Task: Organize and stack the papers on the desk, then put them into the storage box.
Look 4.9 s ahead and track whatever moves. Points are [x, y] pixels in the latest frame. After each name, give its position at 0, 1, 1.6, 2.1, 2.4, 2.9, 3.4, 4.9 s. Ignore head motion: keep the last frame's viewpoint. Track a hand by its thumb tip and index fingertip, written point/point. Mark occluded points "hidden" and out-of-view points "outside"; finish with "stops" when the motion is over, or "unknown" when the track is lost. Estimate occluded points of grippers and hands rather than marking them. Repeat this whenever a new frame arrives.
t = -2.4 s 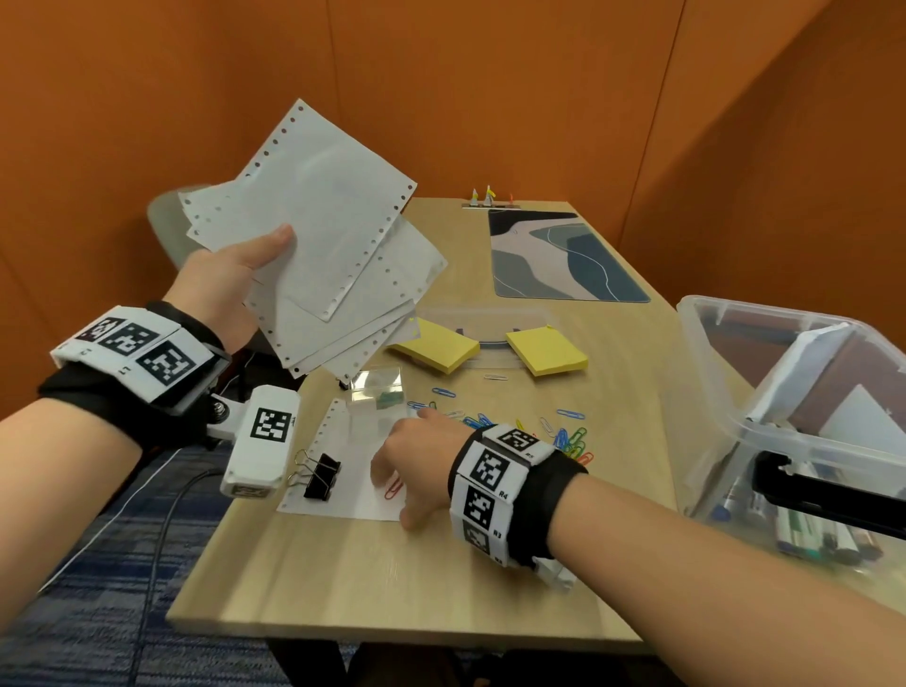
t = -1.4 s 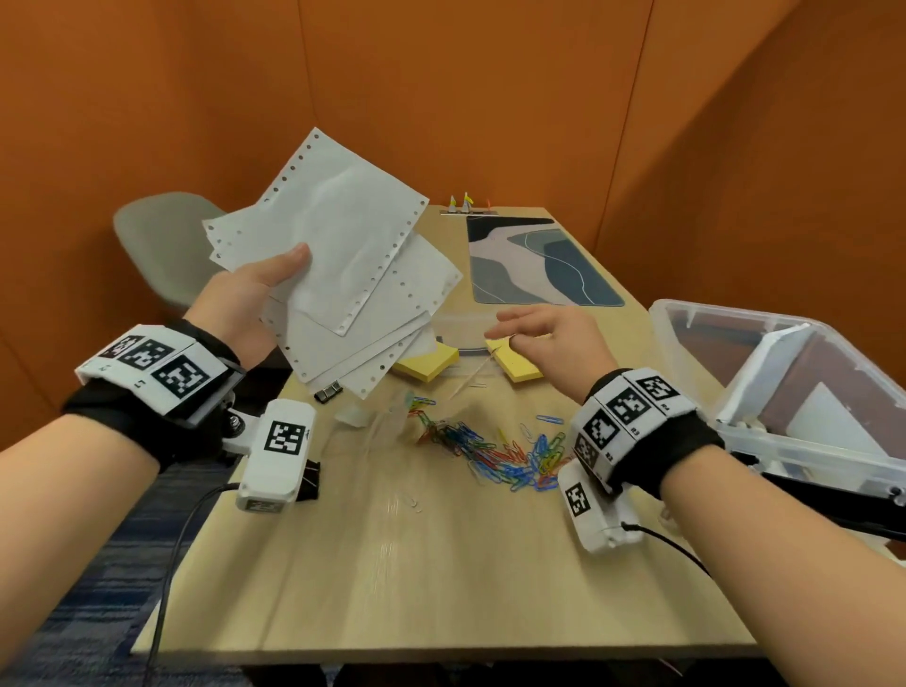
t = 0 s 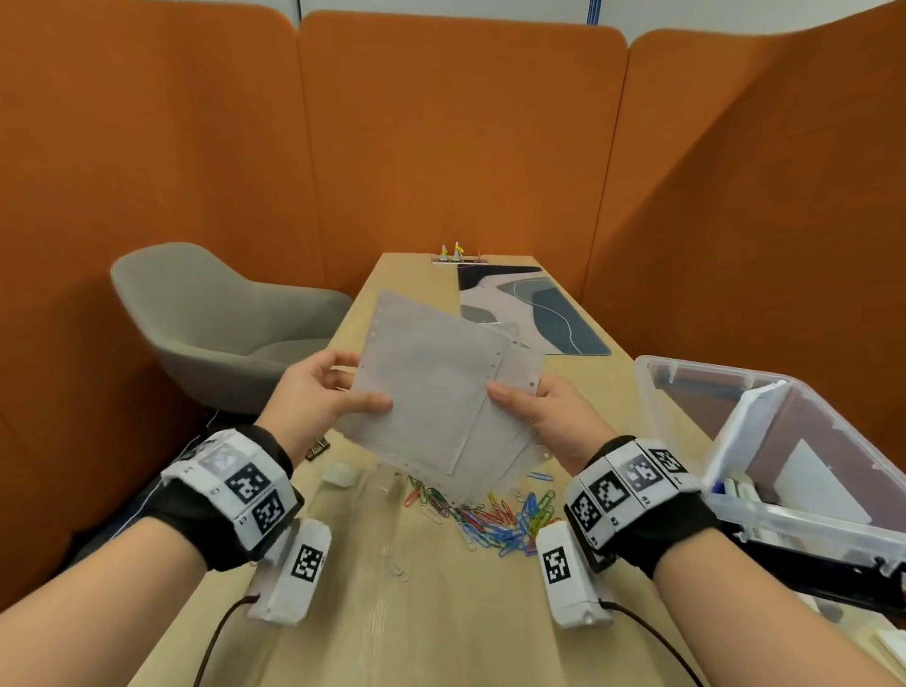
stack of white perforated papers: [442, 397] [432, 381] [428, 395] [425, 396] [437, 388] [449, 411] [481, 394] [466, 363]
left hand: [390, 403]/[374, 366] [362, 370]/[373, 350] [352, 380]/[362, 350] [365, 403]/[372, 381] [368, 390]/[366, 362] [407, 404]/[404, 377] [421, 429]/[407, 405] [441, 387]/[429, 371]
right hand: [488, 386]/[477, 387] [509, 387]/[502, 374] [523, 377]/[506, 362] [512, 373]/[499, 367] [532, 364]/[518, 358] [514, 365]/[487, 379] [541, 350]/[537, 345] [531, 343]/[519, 331]

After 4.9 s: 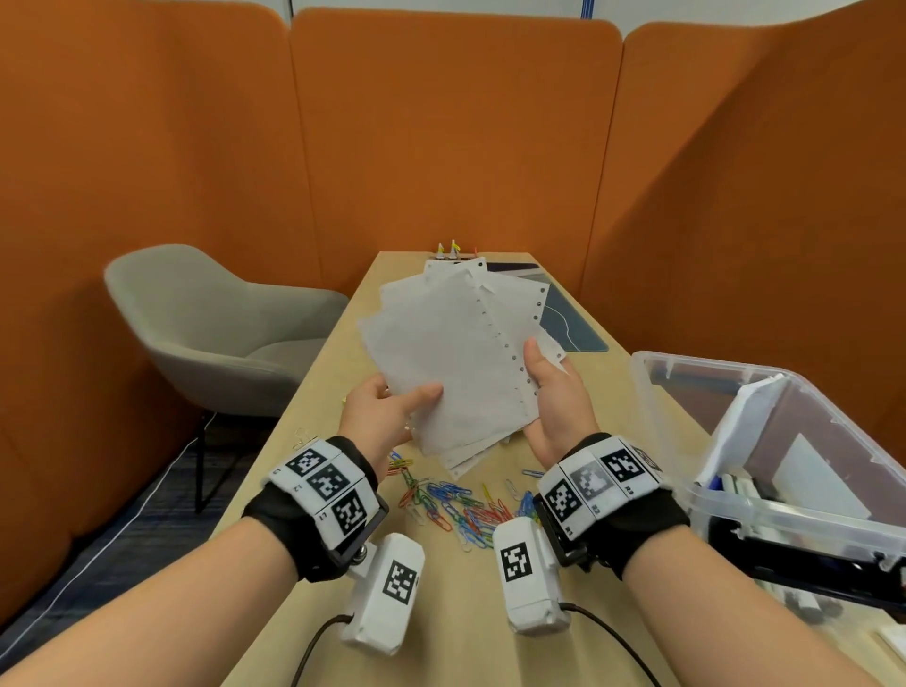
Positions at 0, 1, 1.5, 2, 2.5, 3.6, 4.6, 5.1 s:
stack of white perforated papers: [460, 361] [455, 395] [450, 388] [440, 371] [446, 400] [462, 440] hidden hidden
left hand: [435, 385]/[423, 370] [432, 396]/[429, 374] [418, 368]/[407, 348] [393, 364]/[402, 352] [421, 381]/[421, 350] [457, 452]/[441, 388] unknown
right hand: [525, 339]/[513, 328] [517, 339]/[502, 334] [507, 357]/[491, 348] [526, 353]/[524, 346] [493, 333]/[468, 339] [461, 430]/[464, 408] unknown

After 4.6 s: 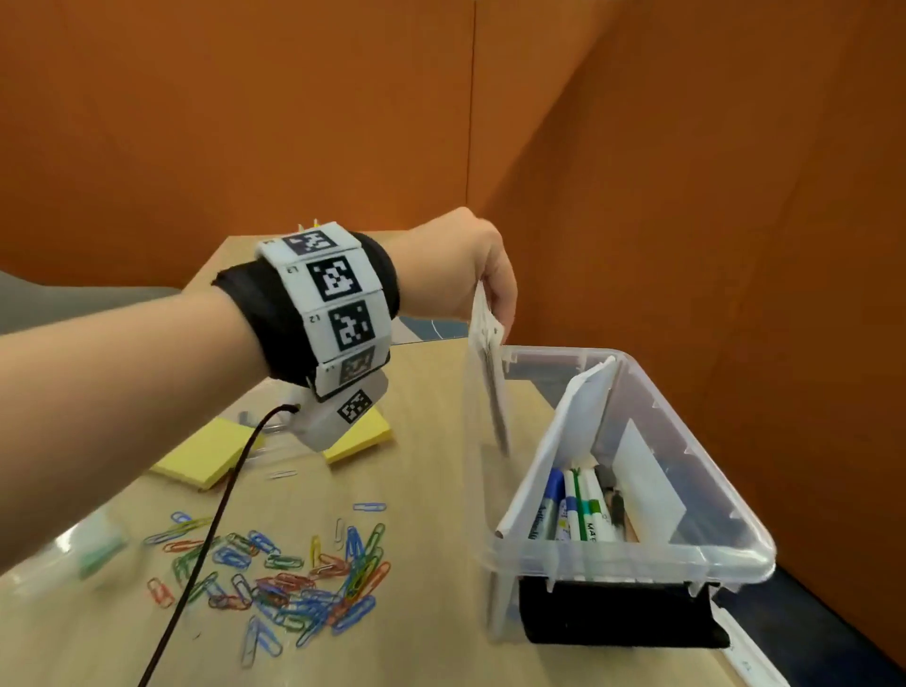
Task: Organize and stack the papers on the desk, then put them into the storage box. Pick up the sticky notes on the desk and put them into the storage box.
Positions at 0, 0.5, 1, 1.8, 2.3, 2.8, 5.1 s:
yellow sticky note pad: [207, 452] [207, 452] [207, 452] [220, 451] [229, 450] [245, 455] hidden
yellow sticky note pad: [360, 436] hidden hidden hidden [325, 424] [324, 400] [498, 418]

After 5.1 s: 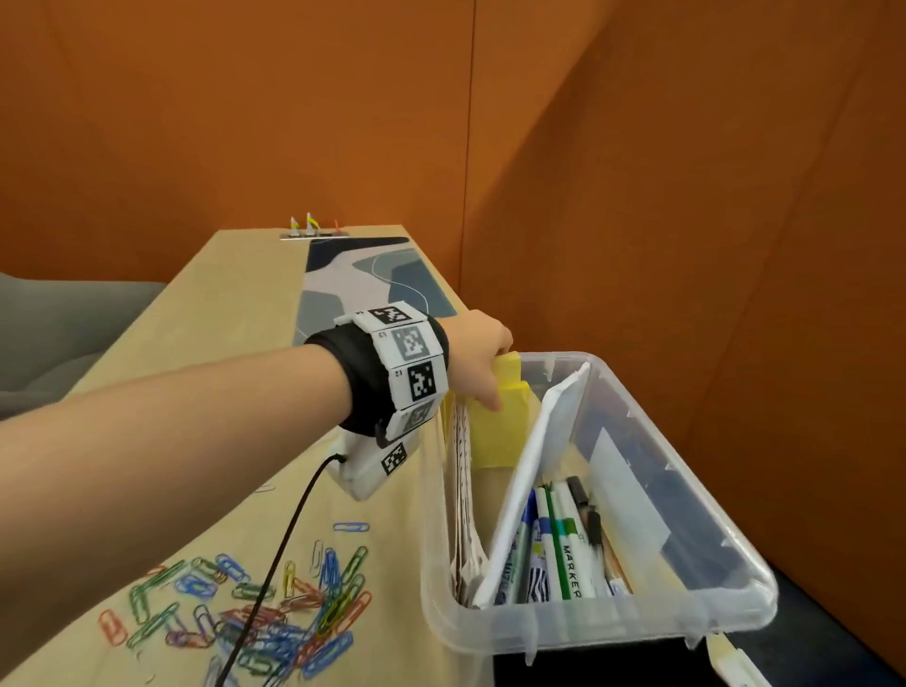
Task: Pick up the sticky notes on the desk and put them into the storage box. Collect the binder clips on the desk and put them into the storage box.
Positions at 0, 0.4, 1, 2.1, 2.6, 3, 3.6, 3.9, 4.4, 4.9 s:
large black binder clip: outside outside outside outside [106, 548] [126, 527] [165, 490] [196, 499] hidden hidden
small black binder clip: hidden hidden hidden hidden outside outside outside [116, 523] [195, 485] [179, 500]

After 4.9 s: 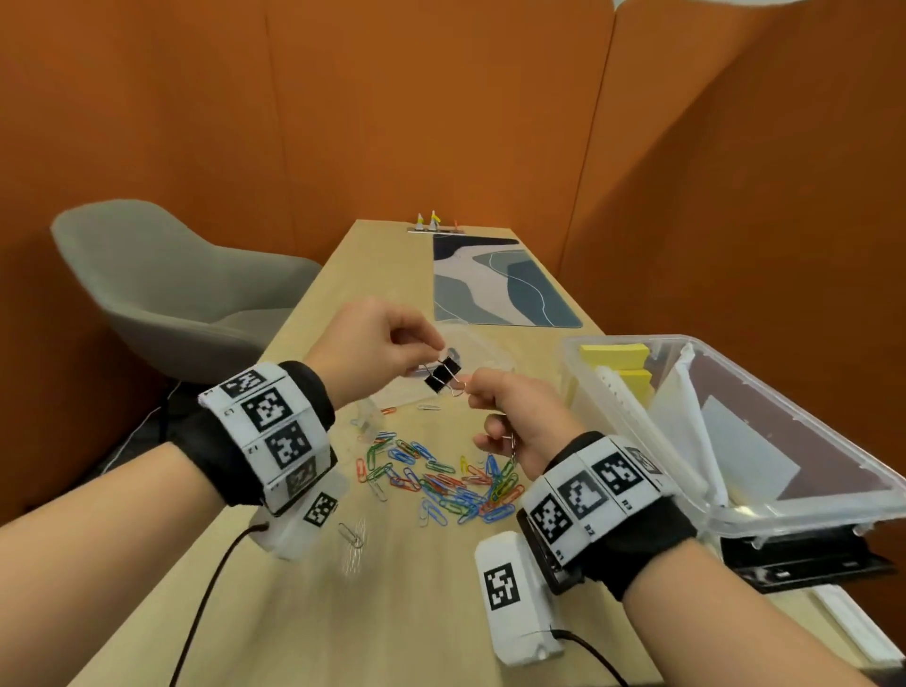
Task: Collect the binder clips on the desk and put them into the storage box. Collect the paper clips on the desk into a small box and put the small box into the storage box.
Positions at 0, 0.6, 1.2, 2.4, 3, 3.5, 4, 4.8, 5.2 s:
small black binder clip: [443, 374] [456, 384] [474, 364] hidden hidden hidden hidden hidden hidden
small clear plastic box: [371, 416] [371, 416] [371, 416] [371, 416] [371, 416] [371, 416] [349, 424] [407, 394] [477, 398]
left hand: [435, 352]/[442, 350] [470, 354]/[459, 360] [451, 361]/[470, 357] unknown
right hand: [462, 385]/[453, 386] [452, 362]/[455, 373] [488, 366]/[446, 377] unknown

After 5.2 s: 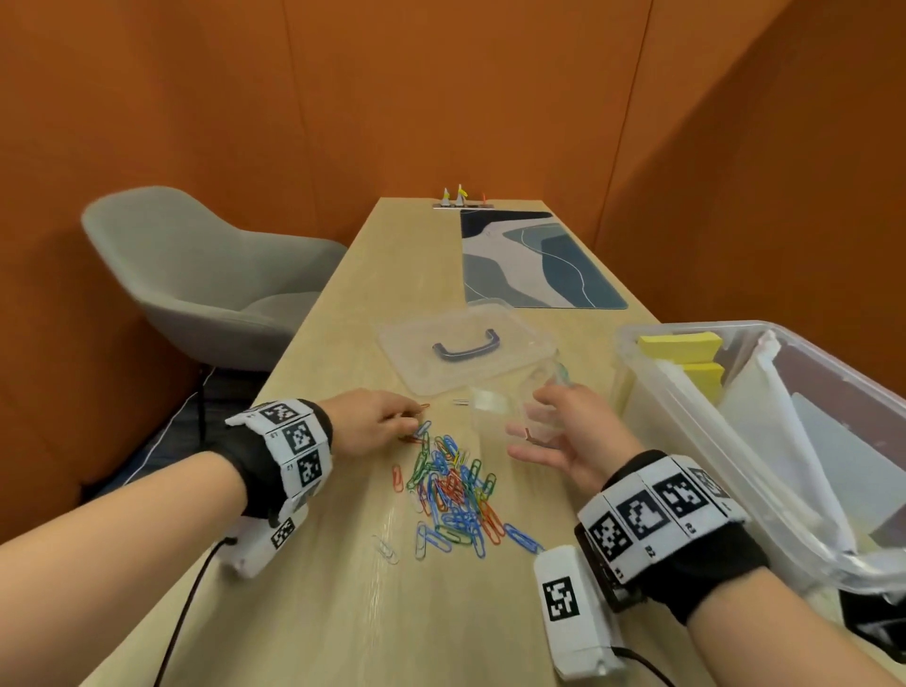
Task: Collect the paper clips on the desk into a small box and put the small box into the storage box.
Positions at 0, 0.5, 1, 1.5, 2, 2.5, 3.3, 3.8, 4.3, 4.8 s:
small clear plastic box: [521, 399] [533, 392] [541, 365] [536, 420] [537, 418] [541, 420] [540, 429] [547, 420] [555, 423] [542, 420]
pile of colorful paper clips: [453, 492] [452, 495] [462, 508] [464, 514] [436, 485] [435, 488] [533, 443] [547, 432] [551, 436] [540, 438]
left hand: [415, 420]/[423, 413] [466, 431]/[464, 405] [523, 465]/[546, 431] [516, 527]/[542, 507] [472, 491]/[486, 464] [439, 511]/[468, 481] [519, 418]/[533, 415] [478, 512]/[490, 514] [477, 423]/[489, 416] [521, 430]/[522, 418]
right hand: [532, 392]/[529, 386] [558, 352]/[530, 372] [520, 369]/[550, 343] [539, 388]/[545, 381] [563, 389]/[555, 393] [566, 404]/[553, 403] [560, 401]/[541, 400] [577, 395]/[558, 401] [584, 395]/[565, 405] [572, 376]/[541, 394]

